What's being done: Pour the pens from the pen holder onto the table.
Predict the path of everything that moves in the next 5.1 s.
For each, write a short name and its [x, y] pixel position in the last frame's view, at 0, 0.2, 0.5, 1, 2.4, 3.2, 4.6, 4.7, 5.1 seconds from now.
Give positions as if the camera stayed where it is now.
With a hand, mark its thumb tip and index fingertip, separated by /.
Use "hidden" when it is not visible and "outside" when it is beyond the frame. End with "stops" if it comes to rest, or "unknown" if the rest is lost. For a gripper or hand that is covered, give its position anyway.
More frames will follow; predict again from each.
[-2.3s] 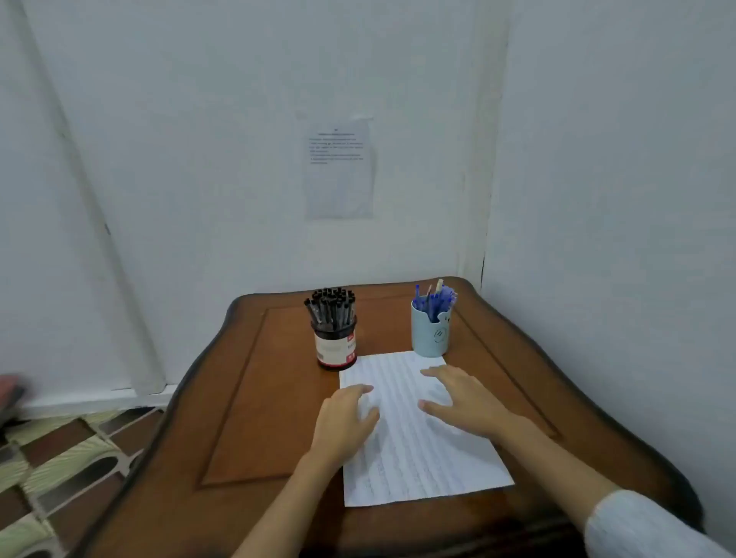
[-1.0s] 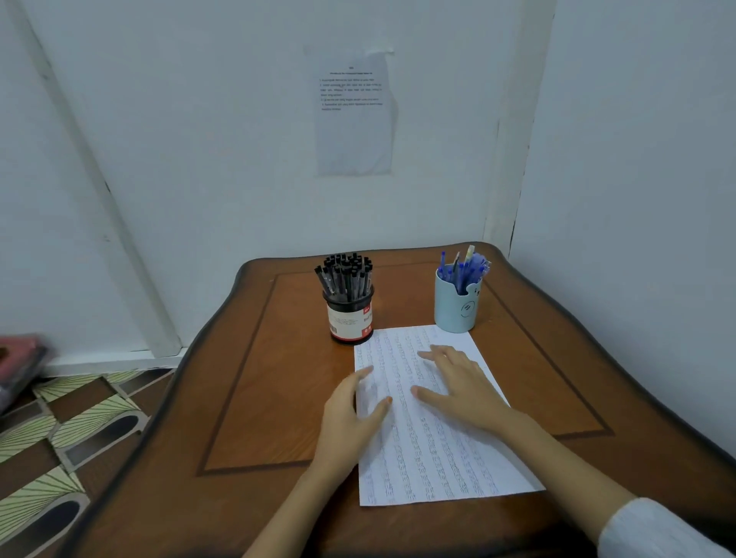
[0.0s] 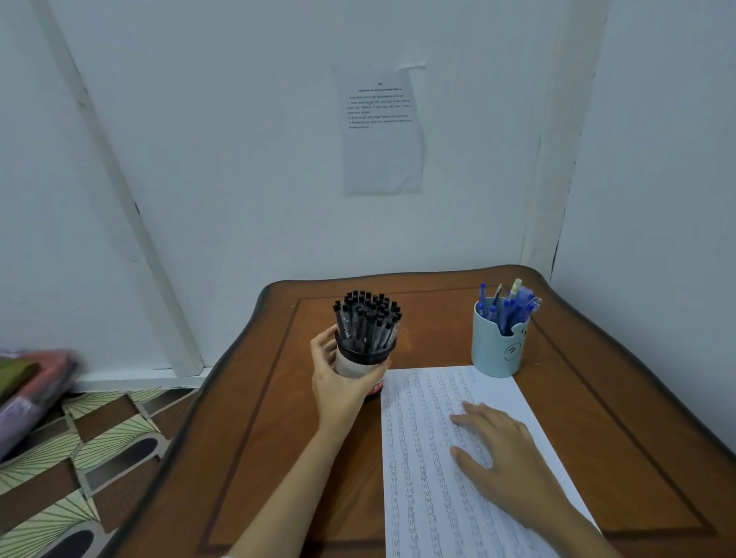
black mesh pen holder: [361, 362] [337, 369] [313, 394] [314, 417] [224, 423] [215, 389] [241, 384] [250, 378] [318, 342]
bunch of black pens: [367, 322] [362, 342] [347, 375] [349, 412] [312, 423] [307, 450] [338, 441] stops
left hand: [390, 365]/[341, 327] [374, 386]/[334, 333] [340, 412]/[322, 354] [318, 453]/[327, 384] [221, 460]/[232, 387] [252, 407]/[192, 357] [278, 390]/[200, 358] [287, 386]/[209, 356] [343, 349]/[284, 318]
right hand: [447, 440]/[445, 409] [465, 443]/[453, 418] [470, 441]/[457, 414] [343, 458]/[358, 348] [321, 453]/[330, 400] [280, 507]/[310, 403] [389, 449]/[406, 391] [418, 437]/[433, 391] [447, 440]/[452, 405]

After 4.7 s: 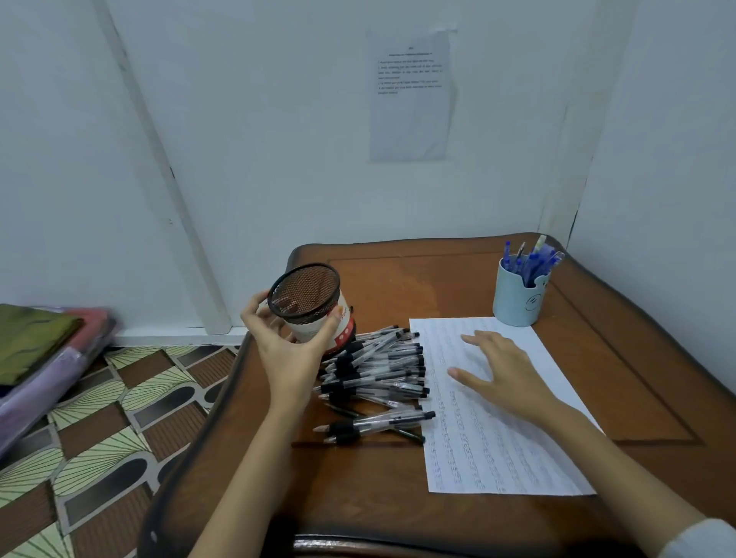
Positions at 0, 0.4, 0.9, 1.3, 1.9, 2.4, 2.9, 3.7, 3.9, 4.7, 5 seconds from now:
black mesh pen holder: [312, 307] [364, 284] [402, 276] [396, 278] stops
light blue pen holder: [519, 297] [519, 297] [519, 297] [519, 297] [519, 297] [519, 296] [627, 317] [662, 358] [680, 361] outside outside
bunch of blue pens: [530, 262] [530, 262] [530, 262] [530, 262] [530, 262] [529, 263] [589, 318] [619, 363] [626, 375] [620, 377] [634, 384]
left hand: [344, 314]/[275, 288] [386, 290]/[333, 262] [421, 283]/[380, 256] [415, 282]/[371, 255] [509, 348]/[485, 330] [514, 350]/[488, 331] [512, 352]/[487, 335] [683, 399]/[632, 346] [656, 398]/[610, 356] [609, 395]/[595, 361] [636, 400]/[624, 350]
right hand: [449, 367]/[460, 333] [473, 373]/[476, 347] [475, 368]/[476, 343] [475, 365]/[477, 341] [546, 336]/[561, 316] [504, 299]/[535, 274] [620, 346]/[626, 293] [666, 384]/[659, 327] [695, 371]/[675, 327] outside outside

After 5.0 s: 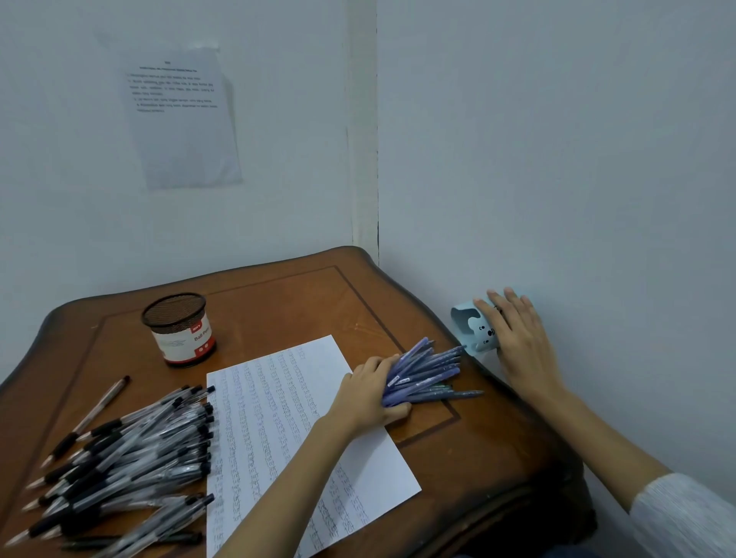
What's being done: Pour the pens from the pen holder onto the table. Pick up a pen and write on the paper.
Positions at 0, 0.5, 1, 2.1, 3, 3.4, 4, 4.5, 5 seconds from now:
light blue pen holder: [481, 326] [479, 307] [418, 300] [324, 294] stops
bunch of black pens: [130, 458] [130, 458] [130, 458] [130, 458] [130, 458] [130, 458] [130, 458] [112, 479] [125, 474]
bunch of blue pens: [419, 376] [420, 377] [412, 383] [412, 383] [434, 378] [412, 382] [420, 389] stops
left hand: [413, 396]/[402, 351] [417, 391]/[409, 351] [340, 359]/[334, 343] [293, 371]/[281, 350] [291, 375]/[280, 355] [305, 397]/[282, 369] [284, 405]/[267, 369] outside/[167, 460] [194, 489]/[176, 416]
right hand: [518, 346]/[485, 298] [484, 334]/[494, 282] [402, 315]/[434, 279] [332, 313]/[360, 286] [340, 372]/[342, 343] [379, 423]/[375, 351] [294, 422]/[294, 368] [276, 436]/[275, 395] [276, 439]/[273, 401]

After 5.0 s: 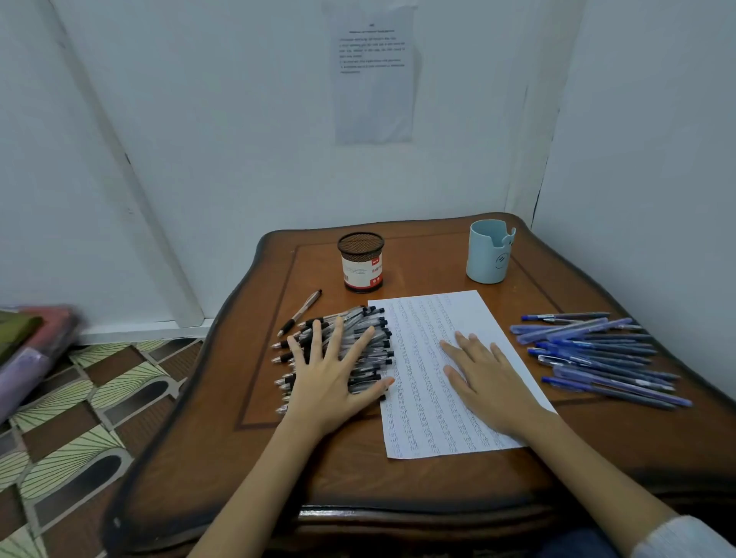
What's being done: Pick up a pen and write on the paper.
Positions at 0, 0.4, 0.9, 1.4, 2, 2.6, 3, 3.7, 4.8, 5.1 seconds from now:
bunch of black pens: [333, 354] [331, 344] [329, 332] [327, 327] stops
clear pen with black grip: hidden hidden hidden hidden hidden hidden hidden [467, 327] [517, 309] [500, 292]
left hand: [389, 377]/[372, 322] [384, 367]/[380, 322] [362, 339]/[359, 309] [351, 323]/[353, 296] [352, 360]/[328, 300] [357, 352]/[338, 297] [396, 398]/[385, 370] [395, 397]/[392, 377] [450, 336]/[450, 317] [453, 338]/[446, 331]
right hand: [444, 363]/[440, 333] [446, 364]/[440, 333] [447, 366]/[444, 334] [447, 367]/[442, 337] [447, 366]/[439, 340] [446, 363]/[436, 339] [396, 340]/[393, 331] [486, 277]/[475, 278] [487, 294]/[493, 311] [462, 283]/[468, 301]

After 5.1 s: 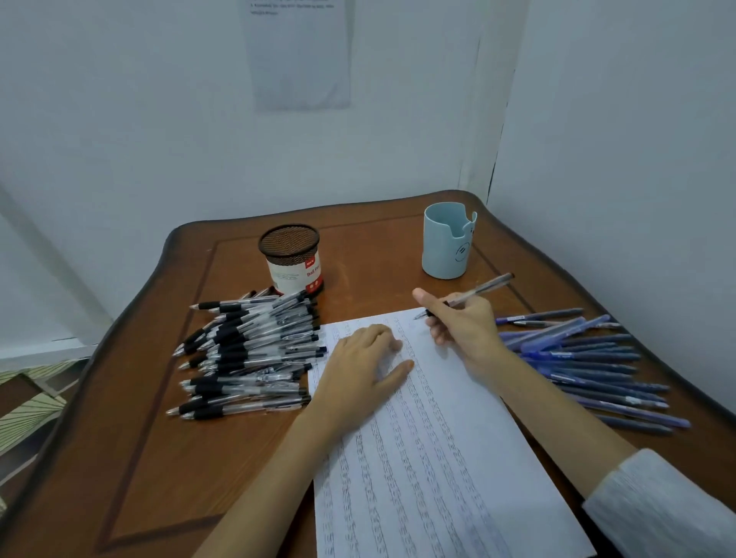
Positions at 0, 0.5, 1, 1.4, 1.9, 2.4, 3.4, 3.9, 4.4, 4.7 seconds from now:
clear pen with black grip: [465, 297] [448, 284] [444, 288] [448, 286] [447, 287] [449, 287] [434, 298] [390, 277] [384, 277] [382, 277]
left hand: [410, 360]/[402, 347] [415, 356]/[405, 333] [415, 358]/[404, 329] [416, 358]/[405, 328] [415, 358]/[404, 328] [415, 359]/[405, 327] [408, 365]/[395, 322] [403, 363]/[389, 319] [395, 350]/[387, 320] [331, 321]/[334, 309]
right hand: [418, 288]/[427, 310] [424, 299]/[434, 307] [415, 299]/[428, 312] [420, 299]/[431, 310] [421, 303]/[433, 312] [421, 296]/[431, 310] [429, 269]/[408, 276] [386, 270]/[387, 282] [387, 272]/[394, 268] [365, 306]/[362, 308]

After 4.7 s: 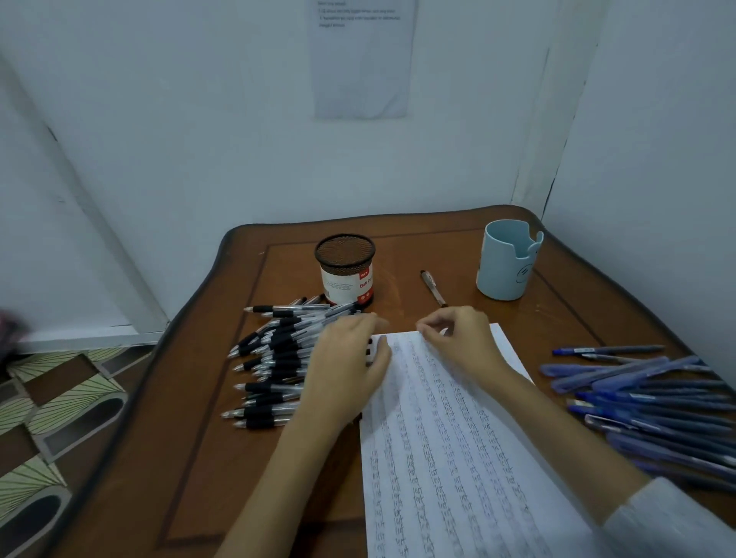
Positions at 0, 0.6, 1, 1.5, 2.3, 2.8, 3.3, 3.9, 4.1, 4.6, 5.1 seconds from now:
bunch of black pens: [282, 357] [314, 357] [316, 357] [321, 338] [330, 320] [322, 320] stops
clear pen with black grip: hidden [339, 370] [372, 318] [427, 295] [497, 359] [508, 339] [504, 311] [497, 307] [496, 313] stops
left hand: [388, 338]/[390, 325] [336, 429]/[291, 319] [335, 414]/[297, 315] [340, 390]/[314, 305] [378, 365]/[350, 289] [460, 385]/[453, 342] [450, 388]/[445, 346] [453, 390]/[446, 347] stops
right hand: [419, 323]/[415, 325] [372, 372]/[372, 362] [414, 322]/[405, 322] [473, 295]/[465, 287] [501, 307]/[489, 292] [507, 297]/[475, 292] [484, 290]/[465, 315] [451, 307]/[470, 331] [462, 320]/[479, 336] [460, 325]/[470, 337] [462, 324]/[476, 336]

